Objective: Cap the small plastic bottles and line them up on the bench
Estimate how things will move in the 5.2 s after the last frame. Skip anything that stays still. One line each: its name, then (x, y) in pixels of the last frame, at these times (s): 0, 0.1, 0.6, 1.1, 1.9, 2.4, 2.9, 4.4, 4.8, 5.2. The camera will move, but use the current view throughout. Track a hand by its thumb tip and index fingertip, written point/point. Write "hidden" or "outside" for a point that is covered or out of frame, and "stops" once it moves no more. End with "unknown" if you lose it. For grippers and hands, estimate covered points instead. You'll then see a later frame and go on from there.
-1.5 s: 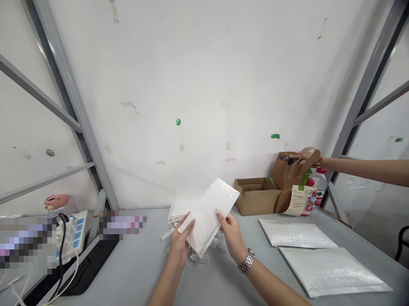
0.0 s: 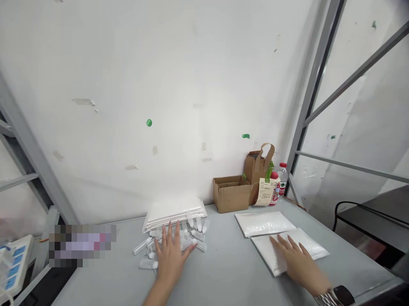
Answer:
white padded mailer: (289, 249) (286, 247) (201, 231) (194, 218) (180, 207) (150, 208) (108, 217) (179, 205) (171, 209) (171, 209)
left hand: (192, 240)/(178, 222) (192, 240)/(180, 222) (186, 235)/(192, 230) (185, 232)/(186, 234) (189, 234)/(173, 218) (181, 228)/(165, 217) (151, 221)/(140, 218) (173, 287)/(161, 260) (179, 258)/(168, 236) (187, 252)/(172, 231)
right hand: (296, 260)/(270, 238) (289, 257)/(266, 238) (210, 234)/(191, 228) (201, 221)/(203, 232) (197, 232)/(193, 219) (202, 226)/(198, 214) (200, 227)/(196, 217) (198, 204)/(198, 210) (205, 218)/(203, 216) (268, 229)/(254, 217)

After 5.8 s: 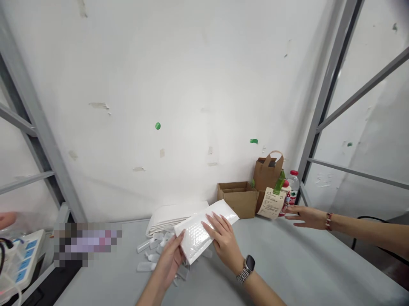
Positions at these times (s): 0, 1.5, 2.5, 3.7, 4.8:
white padded mailer: (206, 229) (200, 216) (221, 197) (189, 208) (211, 198)
left hand: (185, 230)/(188, 225) (193, 239)/(186, 223) (198, 248)/(180, 223) (184, 237)/(178, 225) (199, 252)/(179, 226)
right hand: (216, 233)/(202, 223) (189, 228)/(192, 212) (223, 195)/(222, 187) (199, 240)/(196, 231) (222, 205)/(218, 202)

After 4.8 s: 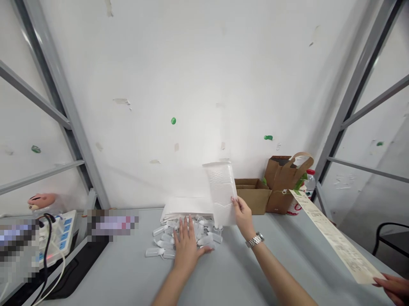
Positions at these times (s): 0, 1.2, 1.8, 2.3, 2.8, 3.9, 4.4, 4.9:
white padded mailer: (222, 193) (197, 202) (197, 201) (197, 201) (197, 201) (201, 203) stops
small translucent plastic bottle: hidden hidden hidden hidden hidden (227, 223) (231, 220) (237, 213)
left hand: (209, 243)/(190, 217) (210, 247)/(193, 219) (210, 244)/(195, 217) (212, 250)/(197, 218) (209, 248)/(196, 216) (181, 208)/(173, 204) (216, 252)/(210, 219) (213, 250)/(206, 218)
right hand: (234, 200)/(228, 197) (211, 214)/(207, 206) (224, 225)/(221, 219) (217, 226)/(213, 219) (246, 203)/(249, 192) (234, 216)/(226, 213) (235, 225)/(234, 223) (238, 210)/(233, 216)

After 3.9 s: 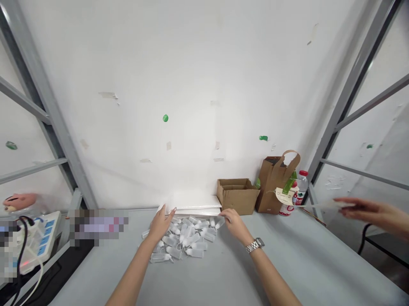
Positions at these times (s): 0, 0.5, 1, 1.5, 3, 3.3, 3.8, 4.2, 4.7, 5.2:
small translucent plastic bottle: (219, 224) (224, 222) (229, 215) (223, 220) (232, 226) stops
small translucent plastic bottle: hidden hidden hidden hidden (206, 235) (202, 243) (200, 242) (201, 243) (201, 241) (200, 238)
left hand: (173, 209)/(166, 205) (208, 254)/(202, 221) (204, 252)/(198, 219) (199, 242)/(190, 216) (185, 223)/(186, 218) (201, 233)/(204, 232) (201, 236)/(203, 235) (203, 237)/(203, 235) (200, 235)/(200, 235) (197, 232)/(196, 234)
right hand: (227, 218)/(219, 214) (228, 227)/(226, 225) (231, 212)/(226, 217) (224, 217)/(221, 222) (206, 233)/(204, 238) (206, 239)/(196, 250) (198, 247)/(200, 246) (199, 246)/(203, 246) (197, 247)/(202, 246) (203, 244)/(198, 234)

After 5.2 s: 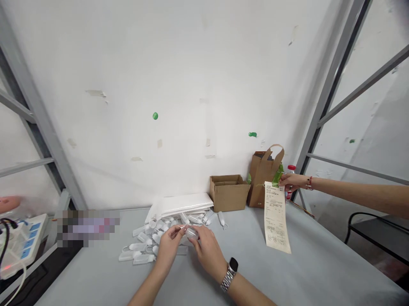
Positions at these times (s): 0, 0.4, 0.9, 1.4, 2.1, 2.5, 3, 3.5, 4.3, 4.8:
small translucent plastic bottle: (190, 233) (192, 233) (195, 230) (186, 236) (198, 225) stops
left hand: (187, 226)/(187, 229) (187, 227)/(187, 232) (171, 218)/(172, 222) (194, 234)/(195, 234) (198, 238)/(197, 239) (199, 240)/(199, 242) (203, 243)/(204, 245) (203, 240)/(200, 246) (195, 239)/(196, 239) (196, 241)/(197, 241)
right hand: (194, 238)/(189, 229) (195, 239)/(192, 236) (201, 235)/(194, 229) (201, 222)/(202, 224) (200, 226)/(193, 224) (207, 219)/(205, 222) (210, 217)/(209, 221) (210, 221)/(215, 227) (210, 218)/(208, 226) (209, 216)/(206, 224)

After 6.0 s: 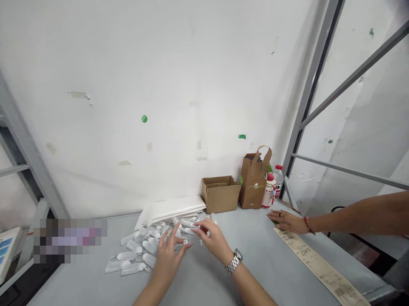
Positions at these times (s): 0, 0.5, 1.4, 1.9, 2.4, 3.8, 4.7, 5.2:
small translucent plastic bottle: (198, 231) (205, 227) (204, 230) (229, 214) stops
small translucent plastic bottle: hidden hidden hidden hidden (181, 241) (186, 239) (189, 238) (188, 242)
left hand: (187, 243)/(181, 222) (187, 250)/(183, 234) (193, 248)/(194, 243) (194, 248)/(193, 239) (182, 238)/(183, 228) (189, 242)/(188, 239) stops
right hand: (195, 228)/(193, 226) (208, 218)/(207, 224) (203, 224)/(202, 219) (227, 213)/(225, 213) (212, 223)/(214, 221) (204, 218)/(202, 228) (199, 225)/(202, 208) (192, 235)/(192, 236)

